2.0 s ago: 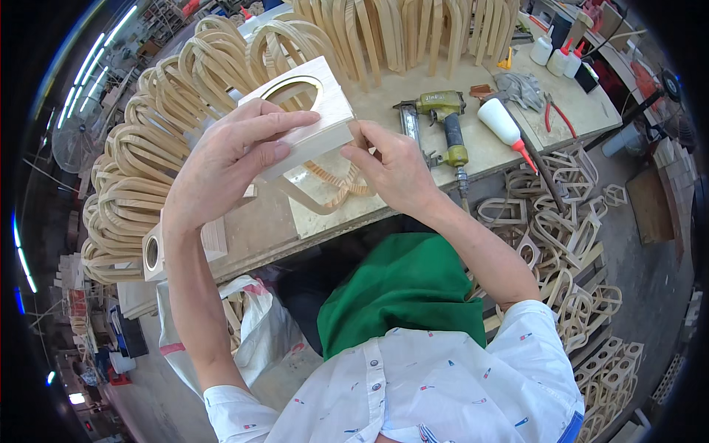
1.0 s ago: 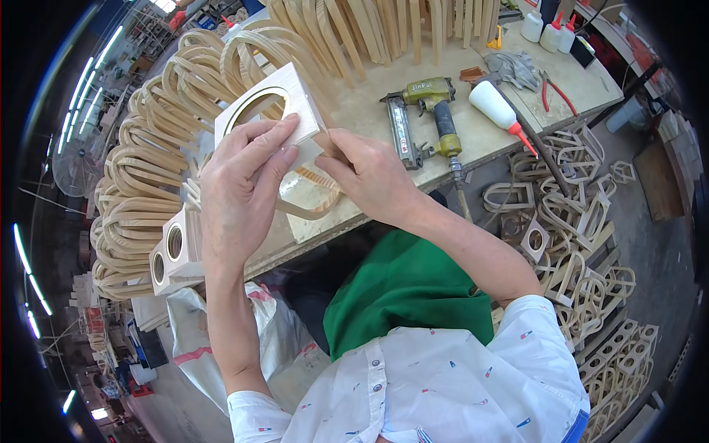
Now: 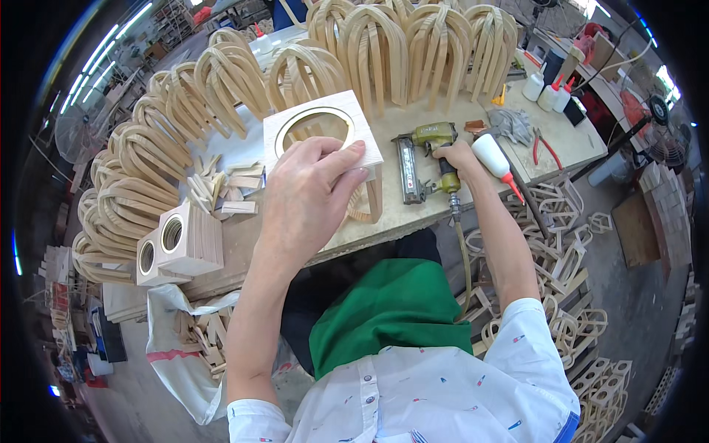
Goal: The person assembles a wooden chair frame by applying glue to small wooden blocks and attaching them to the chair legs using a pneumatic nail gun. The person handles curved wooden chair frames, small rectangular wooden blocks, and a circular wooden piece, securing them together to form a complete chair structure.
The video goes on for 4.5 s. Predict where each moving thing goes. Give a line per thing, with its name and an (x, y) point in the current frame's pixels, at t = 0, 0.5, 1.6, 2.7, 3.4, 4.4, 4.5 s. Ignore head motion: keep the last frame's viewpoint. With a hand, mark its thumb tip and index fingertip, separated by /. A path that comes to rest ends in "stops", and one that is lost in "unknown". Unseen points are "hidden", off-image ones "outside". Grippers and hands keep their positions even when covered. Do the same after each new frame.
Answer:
arched wooden frame with square holed plate: (327, 153) (322, 159) (331, 164) (323, 172) stops
green pneumatic nail gun: (428, 155) (482, 122) (452, 149) (464, 111) (423, 123) (354, 144) (358, 145)
left hand: (356, 173)/(356, 145) (359, 169)/(356, 146) (356, 164)/(353, 141) (301, 199)/(291, 158) (312, 195)/(303, 156) (316, 191)/(291, 141) (319, 192)/(294, 141)
right hand: (433, 153)/(439, 155) (479, 119)/(484, 119) (448, 122)/(478, 136) (455, 102)/(464, 87) (411, 118)/(415, 101) (341, 124)/(383, 128) (346, 126)/(389, 130)

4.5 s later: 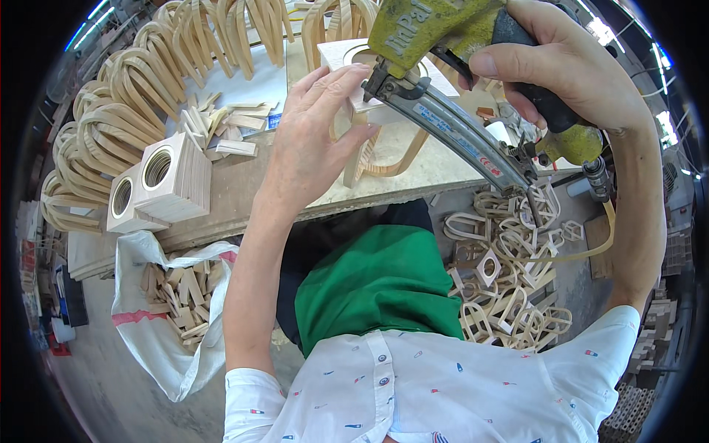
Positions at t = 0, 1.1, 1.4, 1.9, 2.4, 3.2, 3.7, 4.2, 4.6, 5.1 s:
arched wooden frame with square holed plate: (380, 105) (411, 112) (411, 113) (413, 118) (393, 112) (419, 117) (412, 121) (416, 119) (410, 117) (367, 120)
green pneumatic nail gun: (465, 83) (523, 80) (487, 65) (478, 71) (518, 79) (499, 75) (490, 77) (547, 93) (492, 134) (454, 112)
left hand: (367, 129)/(359, 68) (402, 108)/(371, 64) (404, 115)/(371, 66) (406, 120)/(369, 69) (372, 115)/(327, 72) (408, 140)/(378, 81) (408, 142)/(377, 81) (402, 150)/(370, 88) (380, 134)/(361, 87) (322, 122)/(317, 94)
right hand: (477, 61)/(496, 81) (542, 81)/(533, 77) (508, 63)/(499, 55) (497, 64)/(488, 54) (544, 83)/(534, 77) (526, 79)/(502, 57) (518, 84)/(502, 63) (565, 92)/(562, 95) (484, 133)/(488, 133) (458, 126)/(462, 119)

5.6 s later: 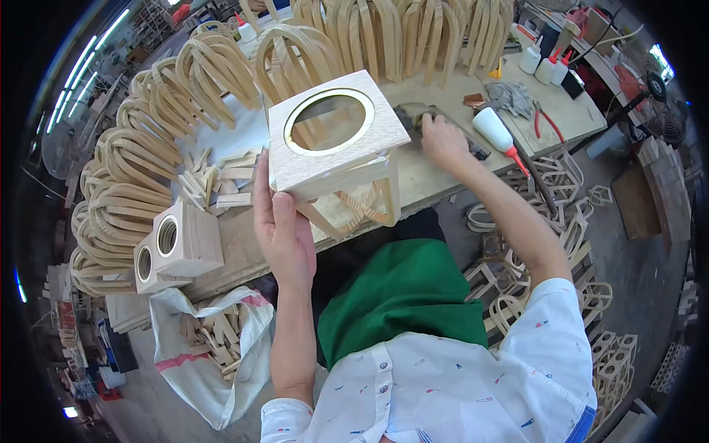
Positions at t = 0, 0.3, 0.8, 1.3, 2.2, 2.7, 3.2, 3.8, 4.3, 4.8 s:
arched wooden frame with square holed plate: (336, 153) (338, 150) (311, 168) (280, 183) (281, 192) (286, 194) stops
green pneumatic nail gun: (430, 124) (441, 130) (436, 131) (432, 131) (431, 132) (447, 109) (462, 125) (448, 134) stops
left hand: (274, 189)/(265, 153) (312, 196)/(268, 156) (261, 172)/(253, 141) (274, 191)/(278, 157) (299, 211)/(300, 175) (306, 249)/(305, 231) (197, 267)/(193, 250) (129, 224)/(118, 231) (139, 211)/(114, 228) (141, 218)/(120, 224)
right hand: (433, 133)/(433, 127) (423, 152)/(426, 131) (427, 150)/(425, 133) (424, 150)/(424, 130) (424, 150)/(427, 131) (446, 124)/(457, 119) (472, 114)/(469, 118) (456, 125)/(457, 131) stops

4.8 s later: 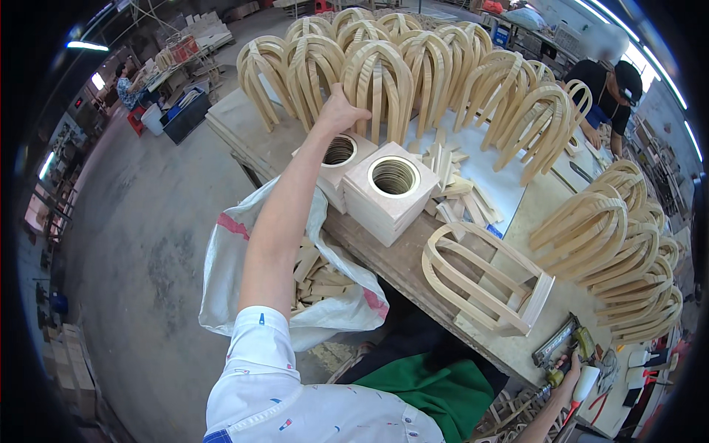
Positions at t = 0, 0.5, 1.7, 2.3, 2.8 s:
nested stack of curved wooden frames: (377, 86) (379, 86) (254, 100) (275, 104) (271, 106)
left hand: (368, 113)/(343, 86) (366, 109)/(344, 91) (246, 112)/(226, 102) (274, 120)/(250, 106) (266, 115)/(249, 96)

